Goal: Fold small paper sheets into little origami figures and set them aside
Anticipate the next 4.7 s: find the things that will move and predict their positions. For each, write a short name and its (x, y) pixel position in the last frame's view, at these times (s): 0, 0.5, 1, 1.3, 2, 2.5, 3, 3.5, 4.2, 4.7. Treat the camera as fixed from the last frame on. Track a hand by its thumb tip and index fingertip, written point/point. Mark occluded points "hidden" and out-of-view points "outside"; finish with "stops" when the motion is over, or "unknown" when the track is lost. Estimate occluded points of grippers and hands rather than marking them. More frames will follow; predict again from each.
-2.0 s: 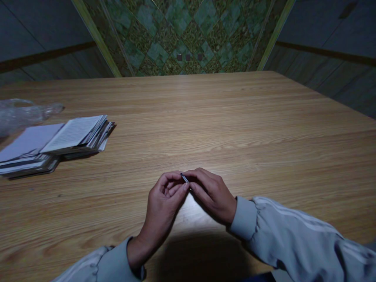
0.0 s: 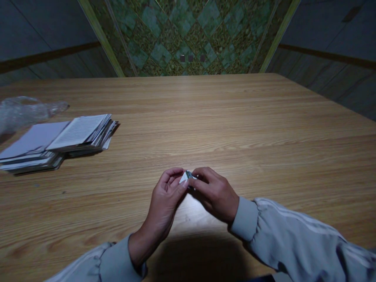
dark origami paper boat: (187, 178) (192, 181) (194, 181) (193, 181) (193, 184) (192, 184) (192, 187) (192, 183) (192, 186) (196, 188)
left hand: (188, 180)/(181, 172) (195, 186)/(184, 171) (195, 185)/(189, 176) (196, 187)/(192, 184) (198, 188)/(195, 189) (197, 187)/(195, 196) (199, 190)/(196, 198) (196, 187)/(196, 194) (196, 190)/(196, 198) (194, 186)/(195, 192)
right hand: (192, 187)/(186, 185) (192, 185)/(192, 175) (193, 181)/(195, 180) (193, 183)/(195, 181) (194, 181)/(197, 185) (193, 184)/(194, 183) (195, 183)/(198, 187) (194, 183)/(194, 178) (194, 183)/(193, 183) (196, 180)/(197, 184)

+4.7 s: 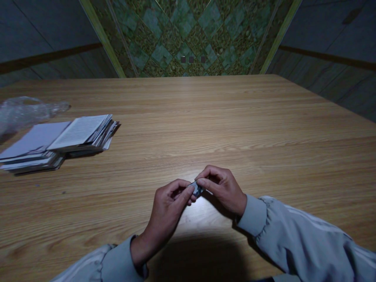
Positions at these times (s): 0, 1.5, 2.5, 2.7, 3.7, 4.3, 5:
dark origami paper boat: (197, 189) (196, 183) (195, 183) (195, 184) (193, 179) (191, 172) (199, 179)
left hand: (195, 187)/(196, 193) (194, 186)/(195, 189) (195, 185)/(197, 187) (194, 185)/(197, 187) (184, 175)/(184, 176) (177, 171)/(175, 174) (185, 179)/(186, 180)
right hand: (197, 180)/(198, 185) (193, 187)/(192, 183) (196, 184)/(196, 186) (196, 184)/(196, 186) (202, 173)/(203, 176) (205, 167)/(208, 169) (195, 187)/(196, 176)

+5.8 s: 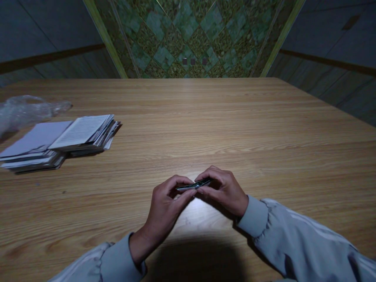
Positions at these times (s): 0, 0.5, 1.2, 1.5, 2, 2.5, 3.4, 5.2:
dark origami paper boat: (195, 186) (194, 186) (195, 189) (196, 184) (196, 183) (202, 171) (262, 135) hidden
left hand: (195, 189)/(193, 188) (194, 188)/(191, 187) (195, 190)/(196, 195) (194, 189)/(196, 179) (197, 190)/(197, 177) (187, 185)/(186, 165) (85, 150)/(83, 138) unknown
right hand: (195, 188)/(196, 185) (197, 185)/(197, 187) (197, 188)/(198, 190) (195, 192)/(195, 176) (197, 192)/(197, 179) (206, 177)/(204, 169) (264, 135)/(265, 133) (259, 129)/(257, 125)

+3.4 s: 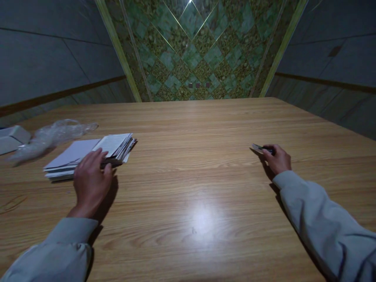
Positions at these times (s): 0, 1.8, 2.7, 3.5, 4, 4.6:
dark origami paper boat: (261, 150) hidden (275, 143) stops
small white printed paper sheet: (112, 144) hidden (147, 161) (203, 192) (210, 191) (208, 187)
right hand: (263, 150)/(264, 148) (257, 145)/(255, 141) (220, 185)/(212, 174) (219, 200)/(216, 203) (224, 203)/(220, 204) (215, 193)/(224, 200)

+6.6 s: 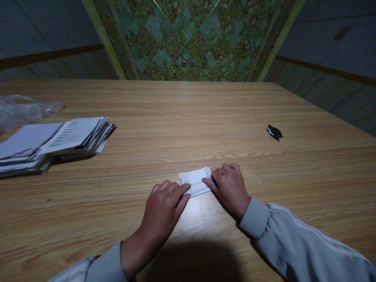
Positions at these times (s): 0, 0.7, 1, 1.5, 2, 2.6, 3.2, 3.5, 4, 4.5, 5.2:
small white printed paper sheet: (196, 182) (196, 180) (197, 180) (197, 180) (196, 178) (196, 190) (199, 198) (198, 191) (198, 187) (200, 194) (199, 193)
left hand: (187, 194)/(189, 188) (187, 190)/(190, 185) (187, 189)/(189, 184) (187, 187)/(188, 183) (213, 232)/(211, 189) (201, 254)/(207, 204) (180, 237)/(185, 212) (190, 212)/(194, 204) (192, 199)/(191, 202) (195, 206)/(193, 210) (195, 200)/(191, 201)
right hand: (204, 179)/(213, 183) (206, 176)/(212, 182) (207, 176)/(213, 182) (207, 176)/(213, 182) (208, 176)/(212, 182) (219, 216)/(206, 203) (214, 215)/(210, 215) (209, 200)/(211, 204) (207, 194)/(209, 200) (199, 215)/(205, 213) (202, 205)/(208, 209)

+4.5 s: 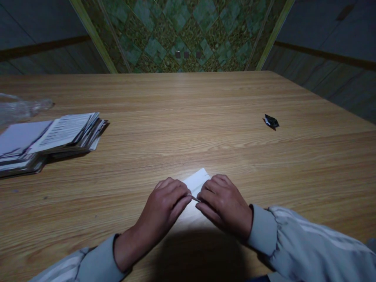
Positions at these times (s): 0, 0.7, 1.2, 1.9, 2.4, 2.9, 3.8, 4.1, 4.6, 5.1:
small white printed paper sheet: (196, 185) (195, 184) (195, 184) (195, 184) (191, 186) (196, 196) (198, 204) stops
left hand: (190, 197)/(189, 200) (191, 191)/(188, 192) (191, 191)/(187, 189) (190, 189)/(185, 187) (191, 216)/(196, 199) (187, 229)/(200, 212) (180, 236)/(203, 218) (181, 242)/(202, 219) (176, 240)/(200, 220) (174, 239)/(196, 220)
right hand: (195, 205)/(201, 203) (198, 195)/(204, 199) (200, 192)/(204, 197) (201, 193)/(202, 194) (201, 195)/(202, 193) (216, 203)/(214, 206) (211, 215)/(213, 214) (206, 208)/(212, 212) (206, 212)/(211, 212) (200, 209)/(205, 207)

